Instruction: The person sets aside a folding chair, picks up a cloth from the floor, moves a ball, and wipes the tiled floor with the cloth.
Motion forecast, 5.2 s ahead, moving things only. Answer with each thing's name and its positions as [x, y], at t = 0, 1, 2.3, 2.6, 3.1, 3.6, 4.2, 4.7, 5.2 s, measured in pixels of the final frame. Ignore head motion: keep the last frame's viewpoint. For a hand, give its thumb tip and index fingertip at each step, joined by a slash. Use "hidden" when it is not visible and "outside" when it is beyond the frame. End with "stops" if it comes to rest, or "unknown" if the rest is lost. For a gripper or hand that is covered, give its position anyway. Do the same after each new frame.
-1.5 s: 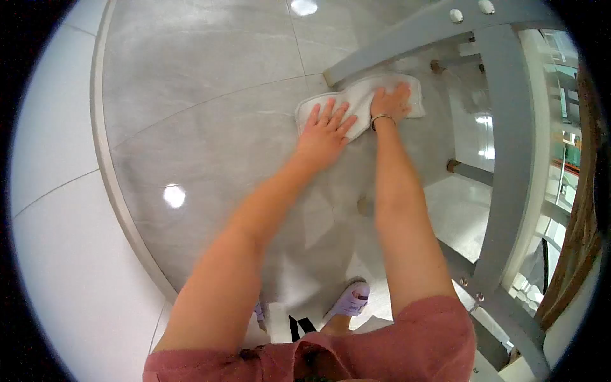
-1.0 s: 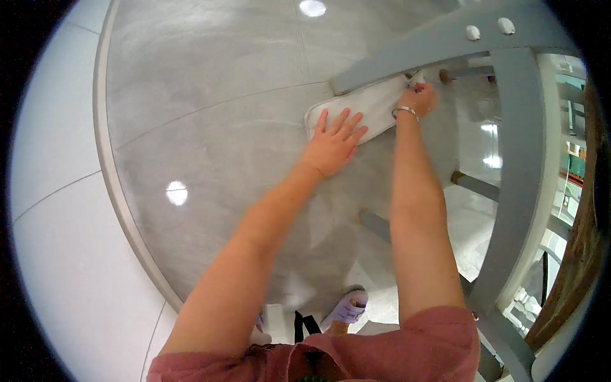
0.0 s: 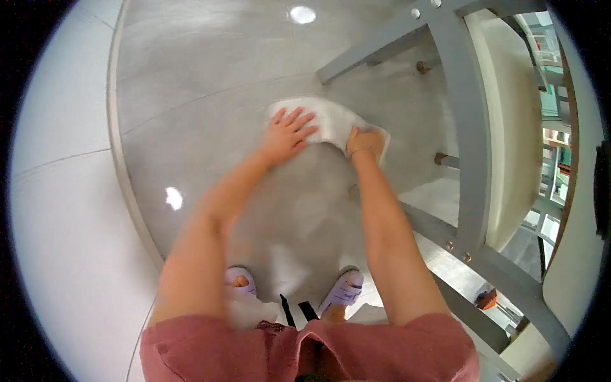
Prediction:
white rectangular cloth: [331, 123] [302, 117] [288, 205] [308, 245] [224, 158] [247, 239] [337, 247] [306, 224] [375, 219]
left hand: [304, 143]/[315, 127] [275, 117]/[293, 103] [267, 219]/[275, 198] [291, 268]/[296, 247] [208, 155]/[203, 135] [236, 252]/[220, 239] [327, 271]/[325, 259] [299, 251]/[293, 238] [358, 245]/[364, 231]
right hand: [359, 127]/[371, 132] [312, 153]/[311, 132] [312, 236]/[303, 216] [337, 262]/[328, 254] [243, 176]/[229, 160] [271, 241]/[251, 239] [338, 233]/[345, 218] [303, 215]/[297, 193] [375, 196]/[382, 177]

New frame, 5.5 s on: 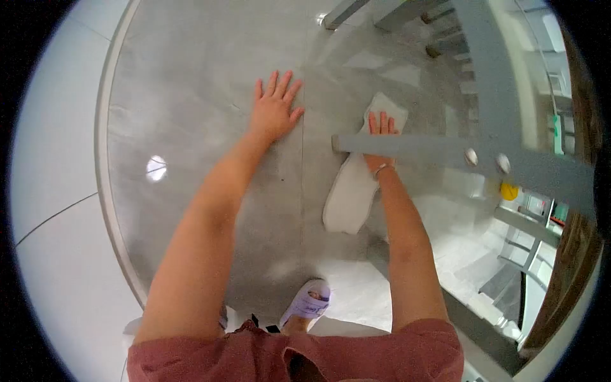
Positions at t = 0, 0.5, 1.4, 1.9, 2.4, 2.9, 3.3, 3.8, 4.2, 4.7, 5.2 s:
white rectangular cloth: [364, 167] [391, 95] [397, 144] [408, 167] [377, 186] [303, 223] [335, 217] [386, 183] [370, 187] [324, 228] [304, 180]
left hand: [299, 108]/[299, 79] [297, 108]/[295, 79] [294, 106]/[294, 75] [302, 107]/[303, 79] [306, 106]/[307, 80] [271, 235]/[279, 223] [317, 214]/[332, 206] [401, 164]/[406, 150] [373, 172]/[373, 152] [305, 235]/[302, 214] [293, 173]/[296, 147]
right hand: [369, 133]/[371, 112] [399, 70]/[406, 60] [403, 141]/[413, 128] [428, 158]/[439, 154] [390, 178]/[415, 191] [305, 238]/[335, 223] [341, 240]/[356, 221] [372, 203]/[392, 195] [360, 218]/[379, 203] [326, 257]/[340, 233] [308, 210]/[322, 185]

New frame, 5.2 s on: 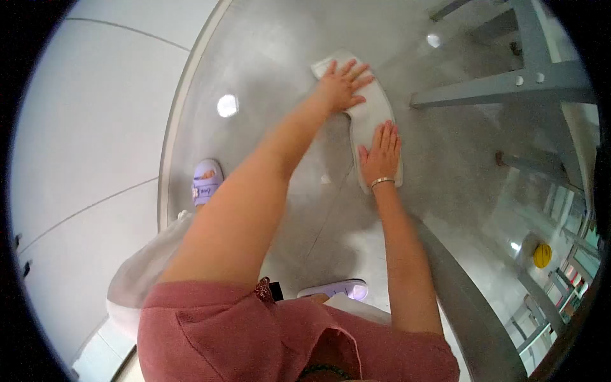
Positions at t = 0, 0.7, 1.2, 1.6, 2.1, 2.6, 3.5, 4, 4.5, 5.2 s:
white rectangular cloth: [369, 113] [325, 183] [304, 95] [241, 193] [250, 91] [220, 165] [265, 136] [356, 247] [369, 219] [402, 274]
left hand: [363, 103]/[374, 80] [319, 175]/[313, 150] [297, 86]/[296, 64] [233, 186]/[229, 167] [246, 72]/[237, 50] [210, 161]/[194, 139] [260, 173]/[263, 152] [325, 260]/[346, 256] [329, 241]/[349, 229] [366, 281]/[386, 273]
right hand: [362, 146]/[384, 125] [347, 212]/[341, 187] [310, 131]/[319, 105] [268, 221]/[259, 204] [256, 128]/[252, 108] [243, 198]/[236, 177] [273, 138]/[288, 114] [359, 262]/[387, 254] [367, 218]/[394, 198] [414, 281]/[421, 273]

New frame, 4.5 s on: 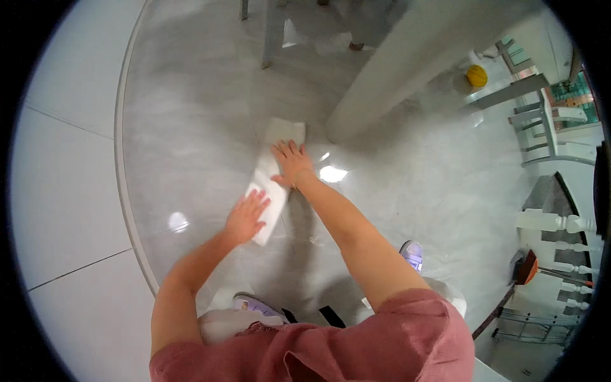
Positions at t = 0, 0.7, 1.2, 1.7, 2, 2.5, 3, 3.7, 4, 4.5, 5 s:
white rectangular cloth: [274, 178] [360, 199] [321, 161] [329, 206] [324, 180] [291, 229] [211, 240] [267, 296] [301, 244] [411, 233] [364, 203]
left hand: [264, 225]/[268, 199] [335, 234]/[344, 212] [303, 199]/[303, 177] [328, 216]/[313, 203] [316, 181]/[310, 161] unknown
right hand: [273, 179]/[278, 146] [379, 196]/[377, 184] [340, 154]/[337, 141] [367, 209]/[353, 200] [350, 191]/[334, 181] [326, 239]/[303, 231] [250, 254]/[235, 243] [264, 319]/[247, 295] [300, 261]/[283, 232] [403, 238]/[412, 213] [357, 220]/[350, 191]

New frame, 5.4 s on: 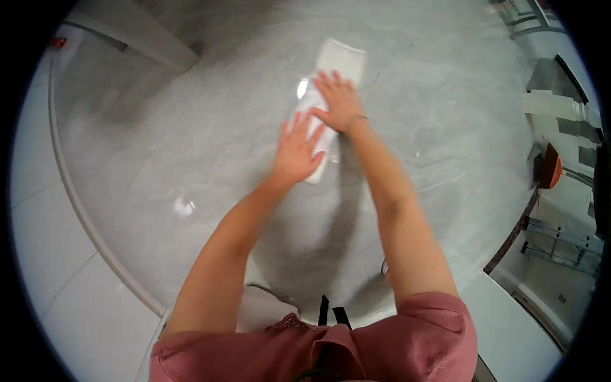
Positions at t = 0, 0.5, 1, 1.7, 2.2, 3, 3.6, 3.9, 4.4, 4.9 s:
white rectangular cloth: [327, 109] [367, 159] [265, 172] [277, 234] [396, 160] [392, 174] [397, 75] [466, 111] [417, 96] [440, 162]
left hand: [322, 153]/[323, 124] [357, 202]/[363, 176] [268, 226]/[265, 198] [304, 266]/[289, 248] [415, 199]/[401, 178] [413, 215]/[406, 196] [403, 113]/[397, 89] [463, 144]/[466, 122] [425, 140]/[422, 113] [442, 210]/[440, 186]
right hand: [312, 111]/[317, 78] [361, 154]/[375, 128] [253, 181]/[247, 149] [281, 248]/[263, 231] [405, 175]/[390, 151] [394, 181]/[379, 174] [382, 67]/[381, 43] [457, 100]/[465, 86] [399, 88]/[403, 62] [442, 175]/[441, 147]

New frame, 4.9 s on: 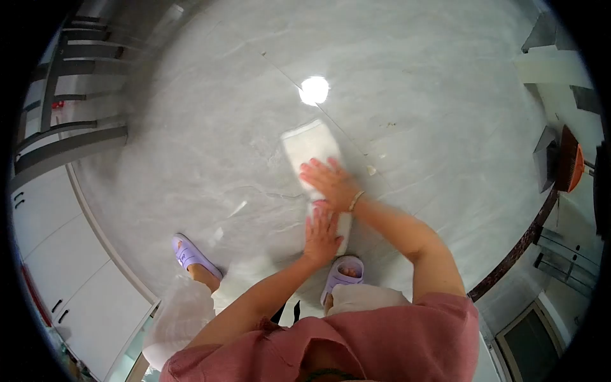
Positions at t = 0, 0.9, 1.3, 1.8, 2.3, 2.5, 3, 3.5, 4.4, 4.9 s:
white rectangular cloth: [322, 186] [309, 125] [301, 94] [299, 98] [305, 114] [307, 120] [305, 123] [296, 141] [336, 76] [419, 123]
left hand: [341, 239]/[332, 212] [282, 156]/[286, 130] [278, 121]/[281, 94] [280, 122]/[285, 96] [266, 101]/[256, 108] [268, 101]/[256, 108] [268, 101]/[257, 109] [276, 175]/[287, 158] [325, 120]/[332, 94] [404, 163]/[415, 137]

